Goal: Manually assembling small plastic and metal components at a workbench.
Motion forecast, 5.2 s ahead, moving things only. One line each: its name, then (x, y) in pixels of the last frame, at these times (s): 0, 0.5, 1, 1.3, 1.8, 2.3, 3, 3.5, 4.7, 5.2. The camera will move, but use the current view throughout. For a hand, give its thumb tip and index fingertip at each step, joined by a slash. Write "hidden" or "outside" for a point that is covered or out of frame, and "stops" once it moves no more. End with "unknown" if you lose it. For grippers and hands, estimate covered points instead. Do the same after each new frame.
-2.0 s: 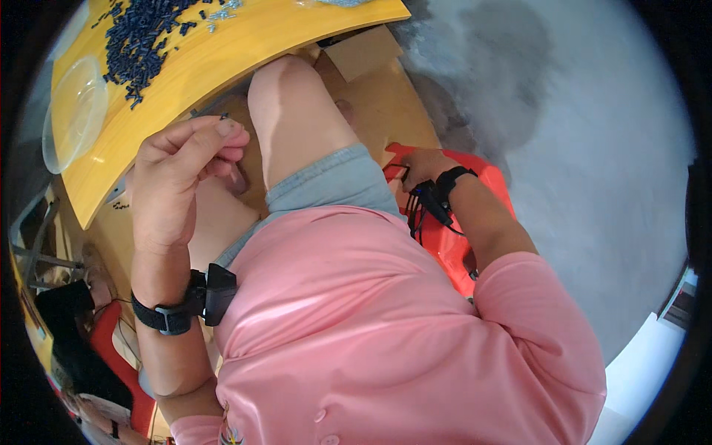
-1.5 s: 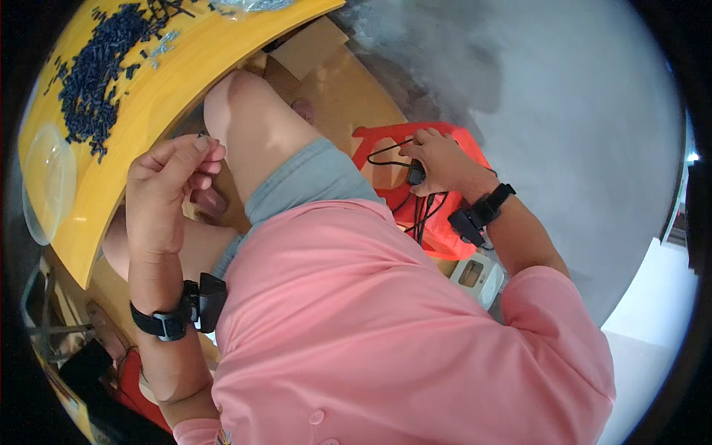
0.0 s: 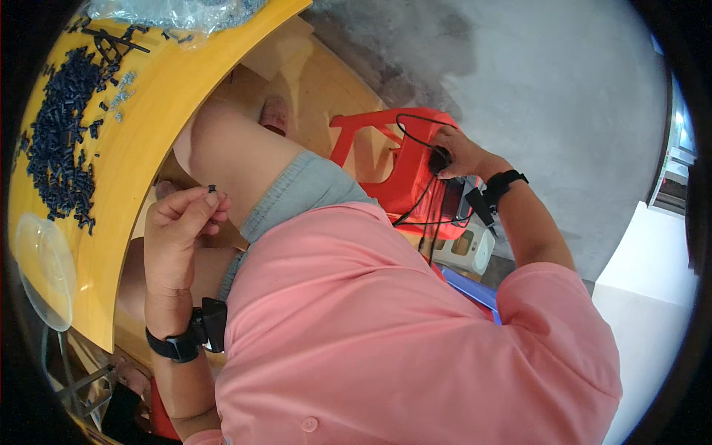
black electronic box with cables: (439, 160) (444, 170) (443, 175) (446, 175) (446, 175) hidden hidden hidden hidden hidden
small dark blue plastic part: (211, 188) (210, 195) (209, 203) (210, 201) (151, 224) (97, 262) (95, 252) (97, 236) hidden (133, 246)
right hand: (443, 178)/(429, 145) (449, 169)/(443, 156) (452, 167)/(442, 156) (455, 136)/(451, 115) (203, 220)/(174, 180) (118, 268)/(86, 264) (116, 267)/(81, 256) (120, 247)/(82, 238) (159, 252)/(147, 235) (155, 259)/(124, 242)

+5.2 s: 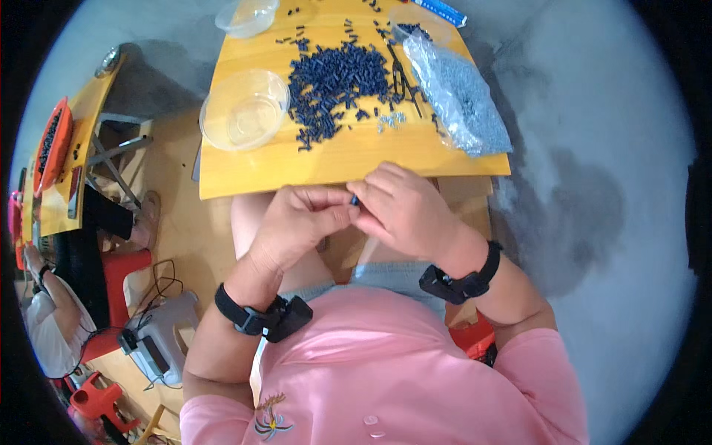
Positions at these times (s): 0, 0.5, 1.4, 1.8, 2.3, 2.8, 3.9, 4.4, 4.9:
small dark blue plastic part: (355, 200) (354, 191) (399, 125) (413, 104) hidden hidden hidden hidden hidden
left hand: (352, 209)/(356, 205) (353, 200)/(360, 196) (345, 198)/(350, 200) (341, 154)/(346, 163) (334, 157)/(336, 162) (336, 161)/(332, 169) (336, 160)/(331, 169) (336, 150)/(332, 162) (319, 152)/(318, 158)
right hand: (359, 219)/(358, 193) (358, 207)/(358, 182) (353, 215)/(360, 202) (406, 115)/(418, 114) (428, 40)/(432, 47) (431, 50)/(429, 47) (432, 50)/(432, 52) (439, 72)/(434, 68) (388, 172)/(388, 166)

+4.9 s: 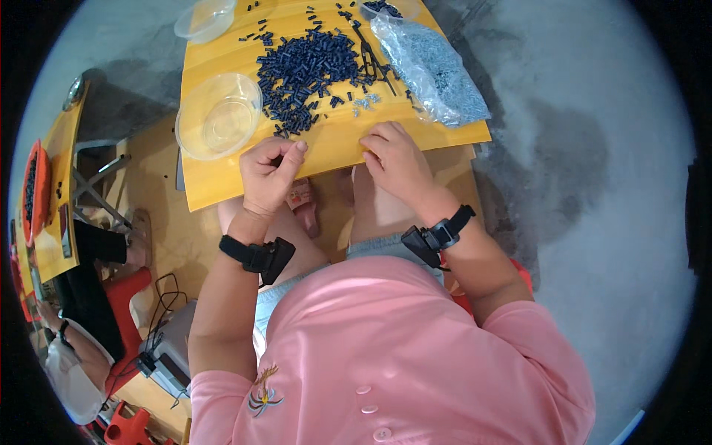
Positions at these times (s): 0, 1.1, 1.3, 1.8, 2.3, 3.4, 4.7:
small dark blue plastic part: hidden hidden hidden hidden (326, 124) (327, 186) (330, 169)
left hand: (300, 145)/(300, 151) (294, 154)/(292, 158) (293, 155)/(292, 161) (294, 153)/(293, 159) (292, 153)/(292, 156) (314, 187)/(319, 177) (309, 160)/(329, 167)
right hand: (370, 155)/(370, 148) (334, 94)/(336, 96) (328, 93)/(333, 95) (325, 94)/(333, 91) (331, 129)/(337, 125) (337, 189)/(336, 181) (339, 177)/(335, 160)

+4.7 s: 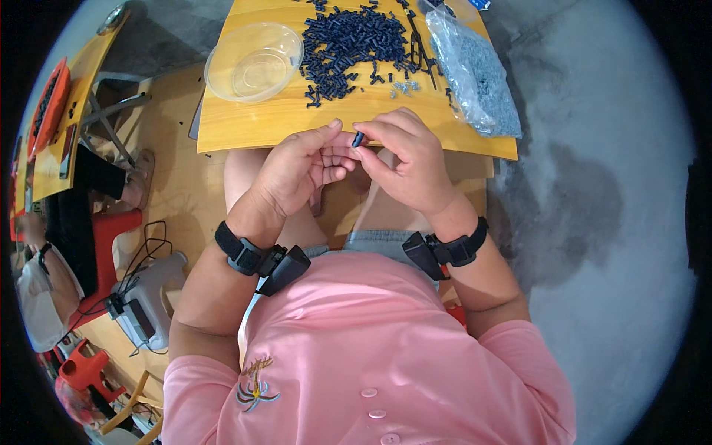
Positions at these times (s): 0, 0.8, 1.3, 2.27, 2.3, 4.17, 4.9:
small dark blue plastic part: (357, 139) (360, 146) (355, 148) (347, 150) (347, 150) (349, 136) (365, 146)
left hand: (337, 126)/(355, 138) (354, 148)/(361, 148) (350, 152)/(353, 153) (343, 153)/(347, 154) (344, 153)/(347, 155) (345, 138)/(352, 135) (355, 154)/(366, 147)
right hand: (364, 150)/(365, 131) (368, 161)/(366, 138) (386, 149)/(387, 133) (420, 101)/(420, 101) (419, 101)/(419, 100) (364, 146)/(365, 139) (372, 143)/(369, 136)

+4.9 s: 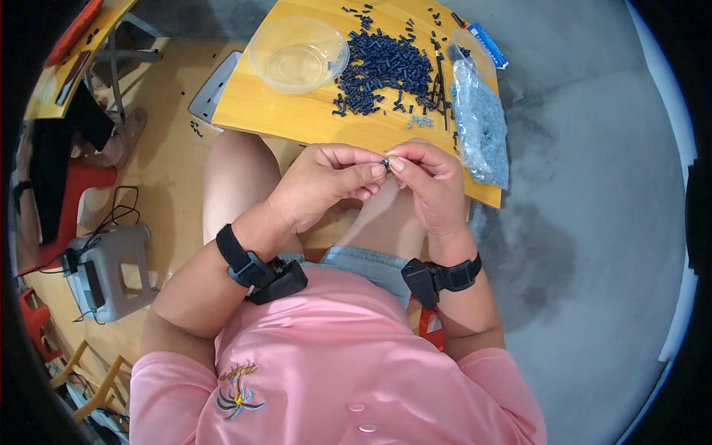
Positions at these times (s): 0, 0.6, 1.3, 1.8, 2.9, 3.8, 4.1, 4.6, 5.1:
small dark blue plastic part: (385, 164) (383, 169) (390, 176) (388, 170) (386, 170) (377, 177) (374, 179) (366, 147) (361, 131)
left hand: (375, 169)/(383, 164) (379, 174)/(382, 170) (382, 182)/(384, 175) (380, 176)/(382, 168) (379, 170)/(385, 173) (380, 181)/(380, 184) (369, 176)/(371, 181) (363, 149)/(365, 152) (356, 132)/(359, 134)
right hand: (393, 162)/(391, 155) (396, 170)/(395, 162) (404, 179)/(404, 168) (401, 184)/(401, 163) (382, 186)/(391, 163) (379, 197)/(391, 188) (382, 186)/(395, 170) (414, 124)/(416, 125) (433, 123)/(433, 126)

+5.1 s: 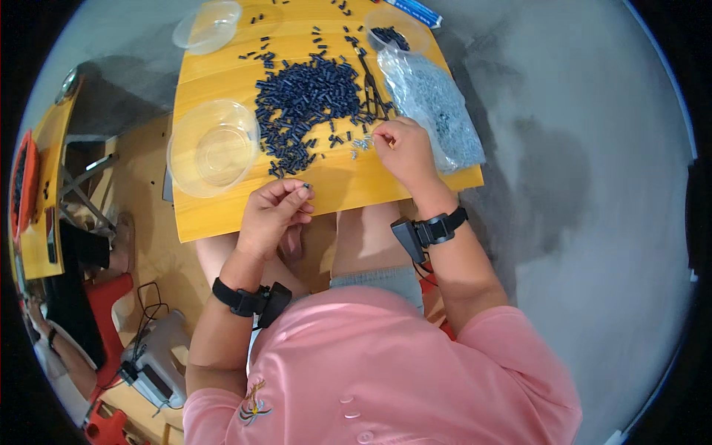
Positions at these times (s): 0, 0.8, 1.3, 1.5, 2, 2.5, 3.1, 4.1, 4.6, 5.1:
right hand: (377, 137)/(380, 139) (368, 167)/(372, 167) (367, 166)/(370, 166) (379, 167)/(378, 164) (377, 162)/(377, 159) (376, 161)/(376, 158) (369, 166)/(369, 165) (370, 119)/(370, 121) (367, 122)/(368, 124) (380, 124)/(381, 124)

